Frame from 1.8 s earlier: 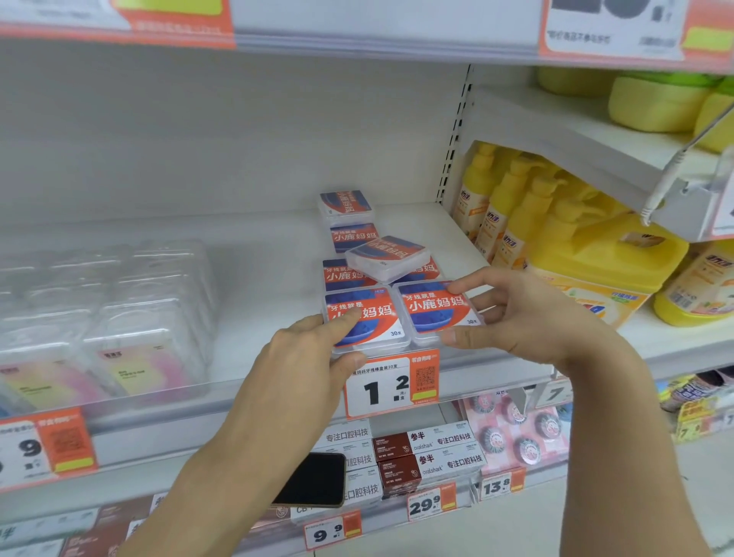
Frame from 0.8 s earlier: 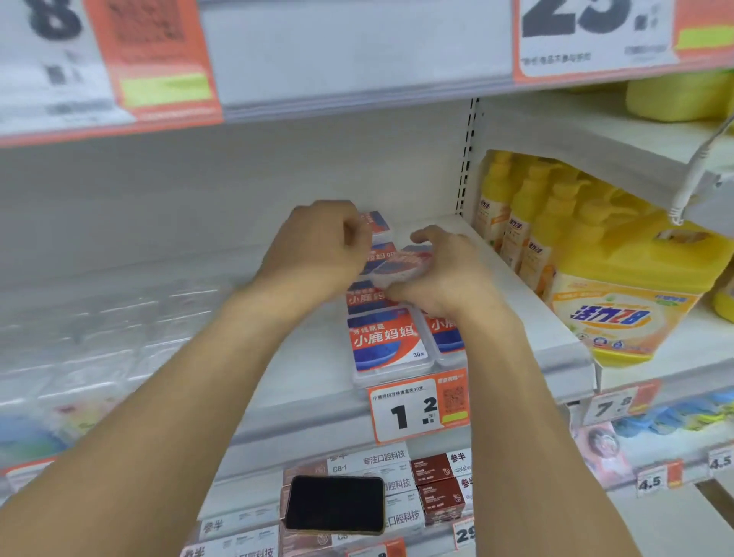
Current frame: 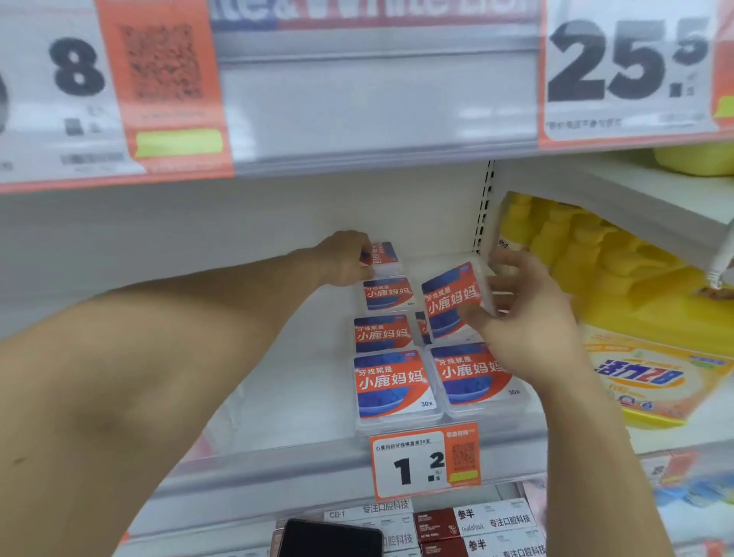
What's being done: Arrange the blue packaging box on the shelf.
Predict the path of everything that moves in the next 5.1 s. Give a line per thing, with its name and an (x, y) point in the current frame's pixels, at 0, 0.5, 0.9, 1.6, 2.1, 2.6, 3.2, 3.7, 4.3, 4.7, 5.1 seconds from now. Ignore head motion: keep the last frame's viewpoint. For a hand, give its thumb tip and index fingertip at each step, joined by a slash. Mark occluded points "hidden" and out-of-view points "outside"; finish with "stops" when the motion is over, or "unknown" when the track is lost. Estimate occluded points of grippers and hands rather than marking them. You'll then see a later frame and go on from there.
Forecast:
blue and orange floss pick box: (455, 299) (452, 316) (447, 315) (447, 317) (446, 314) (450, 313) (450, 313) (450, 311) (454, 309) (443, 316) (443, 316)
blue and orange floss pick box: (380, 254) (376, 261) (376, 316) (384, 324) stops
blue and orange floss pick box: (388, 293) (388, 293) (388, 293) (388, 293) (388, 293) (387, 290) (374, 291) (384, 259) (407, 275) (400, 239) (445, 276)
blue and orange floss pick box: (385, 268) (385, 268) (385, 268) (385, 268) (385, 268) (385, 268) (385, 268) (385, 268) (420, 250) (399, 212) (388, 280)
left hand: (378, 272)/(371, 254) (376, 263)/(362, 256) (390, 285)/(385, 261) (399, 321)/(389, 305) (397, 307)/(382, 304) (410, 280)/(377, 273) (388, 291)/(369, 287) (395, 250)/(364, 257) (415, 278)/(399, 249) (412, 245)/(392, 215) (449, 224)/(426, 273)
right hand: (463, 301)/(488, 255) (474, 308)/(470, 298) (459, 313)/(460, 293) (446, 326)/(457, 296) (440, 330)/(447, 293) (437, 331)/(449, 292) (443, 326)/(456, 292) (447, 323)/(460, 294) (450, 321)/(461, 293) (462, 304)/(483, 267) (441, 272)/(455, 245)

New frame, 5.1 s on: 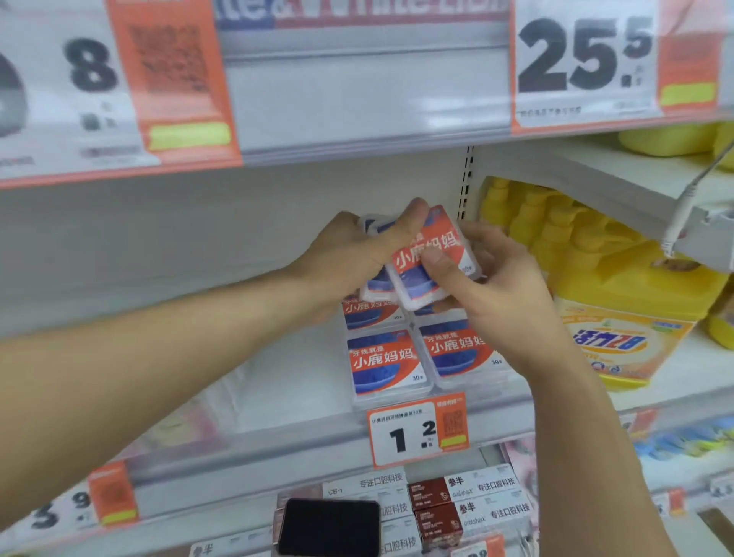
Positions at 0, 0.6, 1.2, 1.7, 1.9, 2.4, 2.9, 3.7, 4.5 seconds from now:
blue and orange floss pick box: (431, 257) (496, 328) (477, 339) (463, 336) stops
blue and orange floss pick box: (380, 262) (380, 349) (384, 356) (388, 350) stops
left hand: (434, 207)/(413, 256) (418, 384)/(375, 307) (408, 389)/(383, 324) (414, 390)/(388, 334) (401, 354)/(364, 312) (388, 310)/(380, 293) (383, 313)/(375, 297) (402, 396)/(376, 334) (393, 388)/(372, 327)
right hand: (428, 253)/(440, 228) (488, 318)/(510, 325) (483, 394)/(491, 302) (463, 388)/(463, 326) (459, 370)/(459, 291) (462, 246)/(434, 296) (453, 255)/(429, 295) (463, 406)/(455, 313) (464, 382)/(460, 316)

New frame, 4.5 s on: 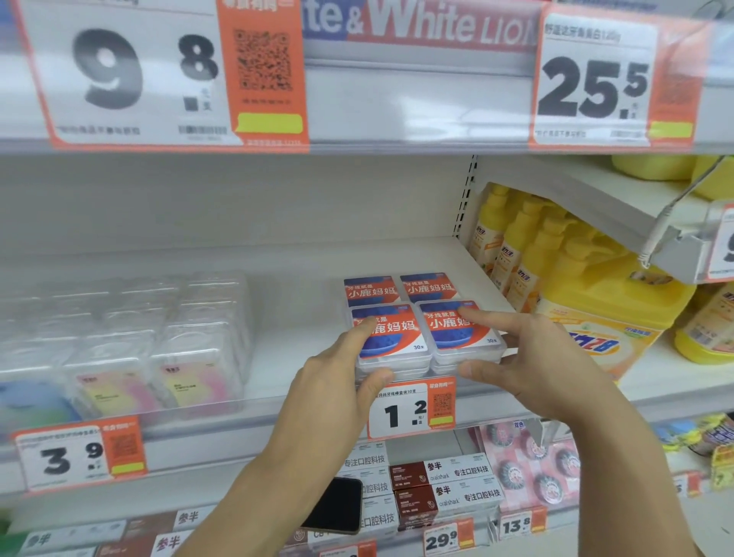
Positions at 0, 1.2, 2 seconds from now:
blue and orange floss pick box: (458, 326) (406, 337) (406, 337)
blue and orange floss pick box: (389, 333) (351, 338) (351, 338)
left hand: (393, 368)/(378, 311) outside outside
right hand: (457, 368)/(456, 308) (90, 274)/(166, 253) (179, 285)/(235, 268)

